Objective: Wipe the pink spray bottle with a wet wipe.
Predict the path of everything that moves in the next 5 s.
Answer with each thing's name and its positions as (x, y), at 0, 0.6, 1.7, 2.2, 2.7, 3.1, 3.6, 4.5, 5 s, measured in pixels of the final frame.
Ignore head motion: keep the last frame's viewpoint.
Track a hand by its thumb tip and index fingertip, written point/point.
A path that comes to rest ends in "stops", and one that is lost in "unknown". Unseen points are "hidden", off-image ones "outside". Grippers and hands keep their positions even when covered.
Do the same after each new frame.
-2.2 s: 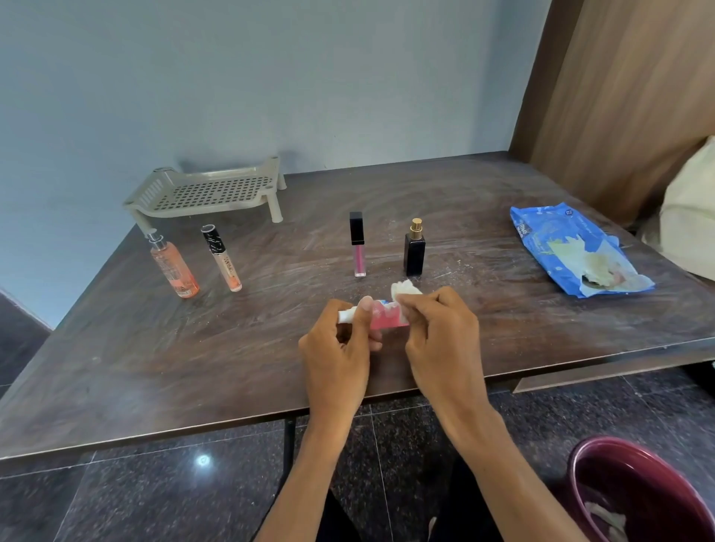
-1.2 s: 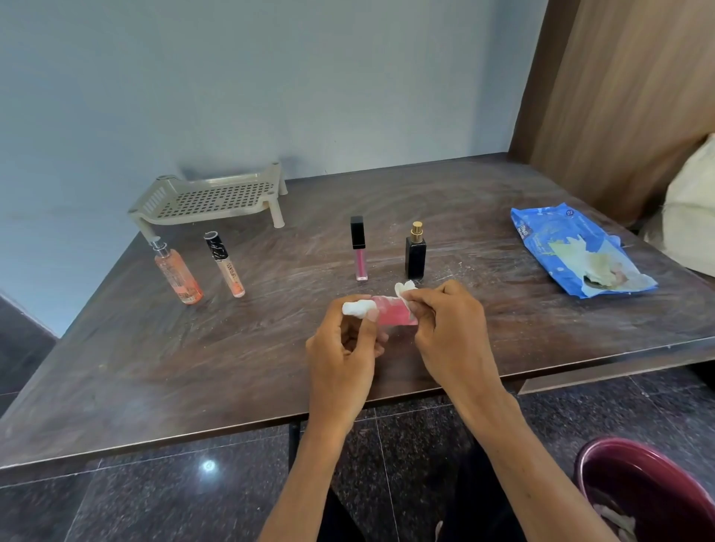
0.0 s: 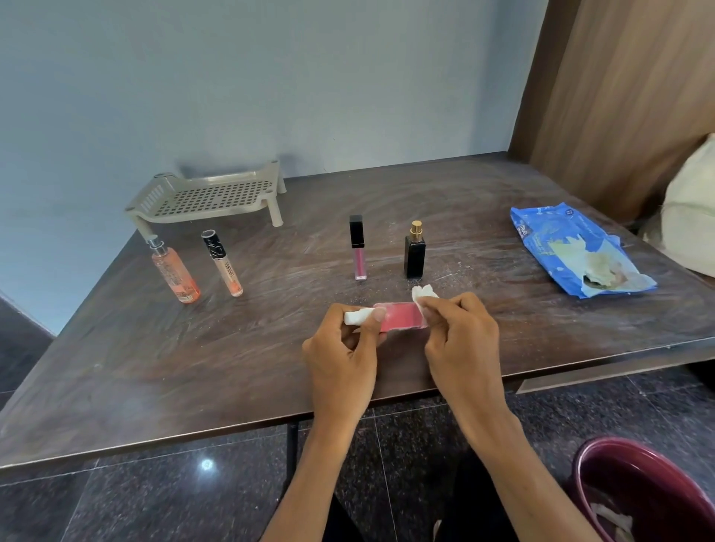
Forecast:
pink spray bottle with white nozzle: (389, 316) (387, 317) (379, 316) (370, 315) (367, 316) (386, 301) (400, 310) stops
crumpled white wet wipe: (422, 295) (423, 295) (412, 298) (414, 326) (416, 330) (428, 312) (420, 293) (407, 306) (412, 296)
left hand: (378, 309)/(373, 312) (378, 305)/(370, 323) (370, 305)/(367, 309) (354, 302)/(355, 300) (350, 303)/(351, 302) (389, 279)/(378, 267) (418, 304)/(396, 250) (404, 317)/(396, 279) (408, 317)/(394, 278)
right hand: (428, 306)/(421, 292) (428, 306)/(421, 292) (418, 307)/(410, 293) (418, 316)/(403, 306) (408, 326)/(402, 317) (434, 314)/(427, 298) (427, 298)/(421, 276) (417, 296)/(417, 283) (414, 287)/(408, 276)

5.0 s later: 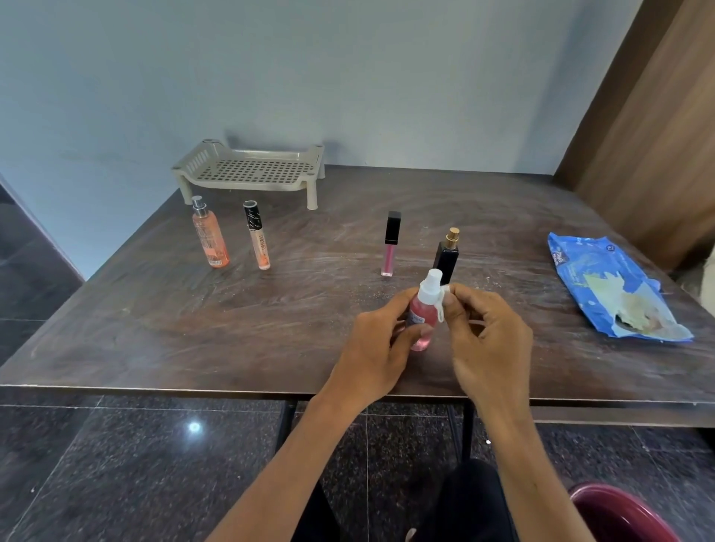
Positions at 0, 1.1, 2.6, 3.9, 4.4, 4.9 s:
crumpled white wet wipe: (441, 302) (443, 298) (433, 298) (423, 304) (426, 300) (434, 294)
left hand: (431, 322)/(424, 281) (446, 325)/(422, 287) (434, 321)/(418, 278) (434, 322)/(416, 281) (436, 319)/(416, 281) (427, 322)/(424, 288)
right hand: (445, 293)/(441, 281) (444, 303)/(459, 288) (436, 296)/(431, 286) (427, 316)/(432, 305) (429, 307)/(431, 303) (435, 302)/(436, 296)

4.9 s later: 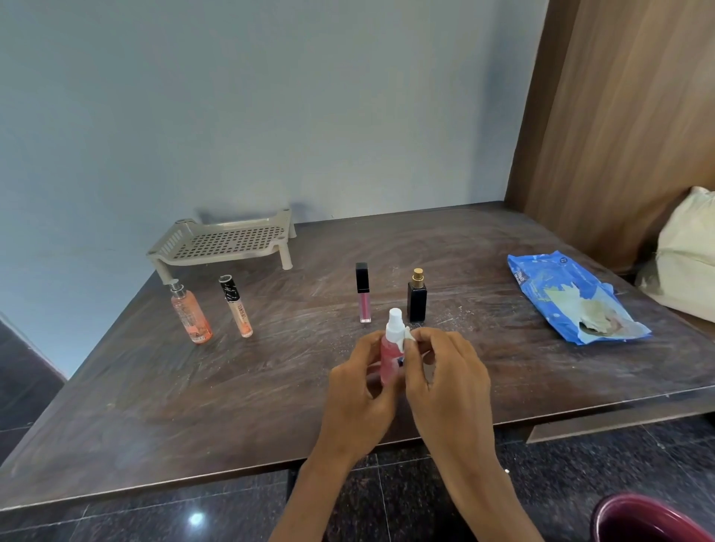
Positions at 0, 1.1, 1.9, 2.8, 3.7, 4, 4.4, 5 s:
pink spray bottle with white nozzle: (391, 349) (397, 352) (396, 350) (401, 352) (403, 351) (398, 349) (364, 333) (303, 294)
crumpled white wet wipe: (407, 335) (409, 302) (408, 328) (414, 334) (416, 334) (406, 325) (430, 353) (419, 358)
left hand: (406, 362)/(398, 330) (404, 358)/(394, 324) (395, 359)/(396, 321) (403, 354)/(393, 327) (396, 366)/(402, 322) (416, 357)/(408, 327) (380, 339)/(365, 313) (309, 301)/(298, 284)
right hand: (409, 342)/(409, 336) (415, 304)/(413, 302) (414, 322)/(407, 318) (417, 329)/(410, 326) (419, 329)/(412, 325) (410, 322)/(404, 318) (439, 347)/(432, 346) (426, 354)/(420, 352)

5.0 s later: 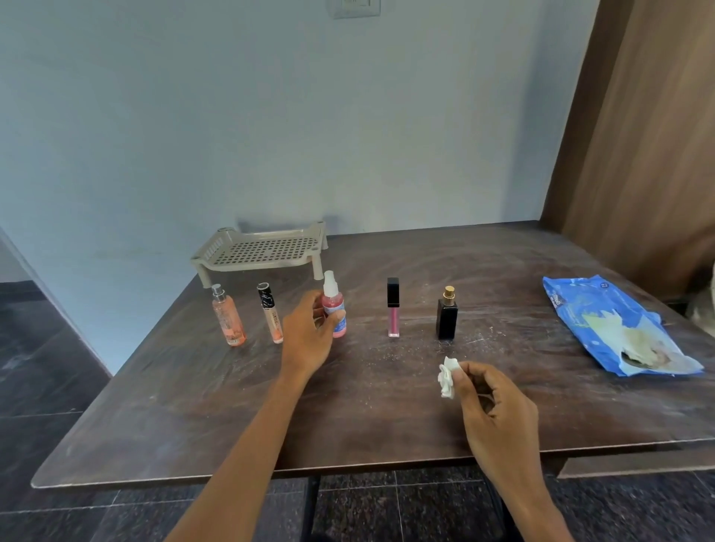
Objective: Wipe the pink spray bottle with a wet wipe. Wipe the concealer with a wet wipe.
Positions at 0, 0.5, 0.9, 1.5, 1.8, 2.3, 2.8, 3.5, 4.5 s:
crumpled white wet wipe: (448, 377) (449, 379) (449, 380) (447, 380) (458, 372) (436, 386) (430, 384) (428, 385) (387, 377)
beige concealer tube with black cap: (270, 313) (270, 313) (270, 313) (277, 320) (373, 370) (418, 386) (419, 389) (418, 389) hidden
left hand: (339, 312)/(329, 295) (330, 319)/(313, 298) (259, 289)/(247, 269) (269, 287)/(269, 278) (348, 341)/(350, 328) (392, 375)/(391, 368) (391, 387)/(395, 374) (393, 389)/(395, 380) (388, 381)/(392, 380)
right hand: (456, 373)/(450, 371) (457, 374)/(452, 373) (456, 376)/(450, 373) (454, 376)/(451, 375) (468, 367)/(461, 367) (444, 379)/(438, 377) (436, 384)/(431, 371) (435, 392)/(424, 375) (398, 379)/(385, 366)

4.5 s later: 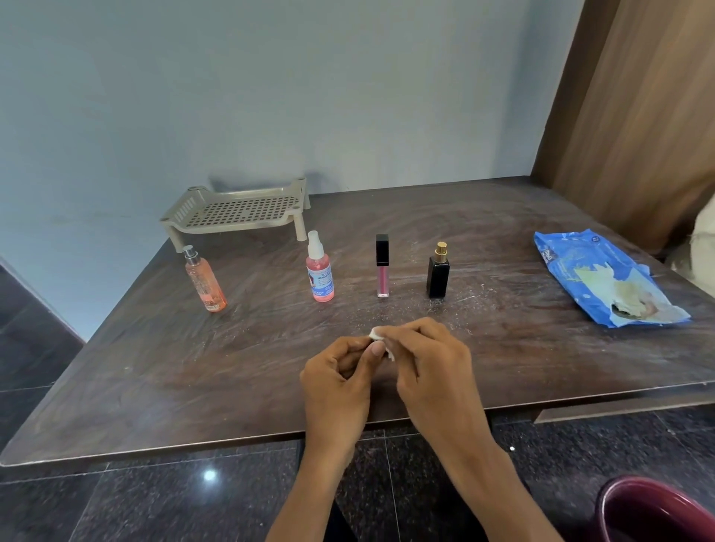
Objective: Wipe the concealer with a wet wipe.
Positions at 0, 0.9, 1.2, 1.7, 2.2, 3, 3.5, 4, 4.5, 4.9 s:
crumpled white wet wipe: (379, 338) (435, 340) (395, 339) (445, 342) (405, 344) (420, 344) (429, 346) (378, 340) (391, 338) (439, 346)
beige concealer tube with black cap: hidden (412, 346) (395, 348) (411, 346) (396, 347) (403, 346) (405, 342) (396, 344) (387, 345) (401, 345)
left hand: (380, 341)/(383, 341) (381, 338)/(383, 345) (383, 337)/(384, 346) (380, 338)/(382, 339) (379, 343)/(384, 335) (371, 348)/(379, 332) (378, 334)/(377, 319) (374, 340)/(374, 326) stops
right hand: (390, 339)/(376, 326) (440, 340)/(433, 325) (404, 343)/(395, 328) (452, 337)/(445, 324) (410, 337)/(400, 325) (425, 337)/(416, 330) (435, 340)/(429, 325) (387, 339)/(375, 329) (399, 334)/(384, 323) (442, 339)/(433, 329)

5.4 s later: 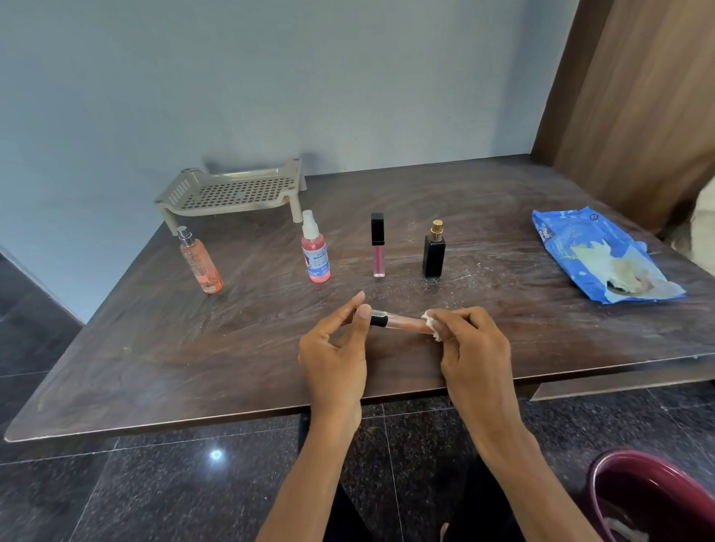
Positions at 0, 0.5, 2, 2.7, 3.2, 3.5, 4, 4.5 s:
crumpled white wet wipe: (432, 324) (374, 316) (387, 318) (419, 321) (373, 308) (420, 322) (387, 313) (370, 306)
beige concealer tube with black cap: (394, 321) (374, 322) (377, 321) (396, 319) (364, 309) (392, 317) (378, 313) (363, 307)
left hand: (369, 306)/(363, 292) (367, 317)/(366, 304) (365, 321)/(371, 307) (376, 311)/(372, 303) (371, 313)/(365, 297) stops
right hand: (439, 321)/(432, 308) (380, 315)/(369, 302) (392, 316)/(384, 306) (425, 318)/(418, 303) (379, 306)/(372, 292) (425, 315)/(418, 302) (390, 308)/(383, 296) (375, 304)/(366, 294)

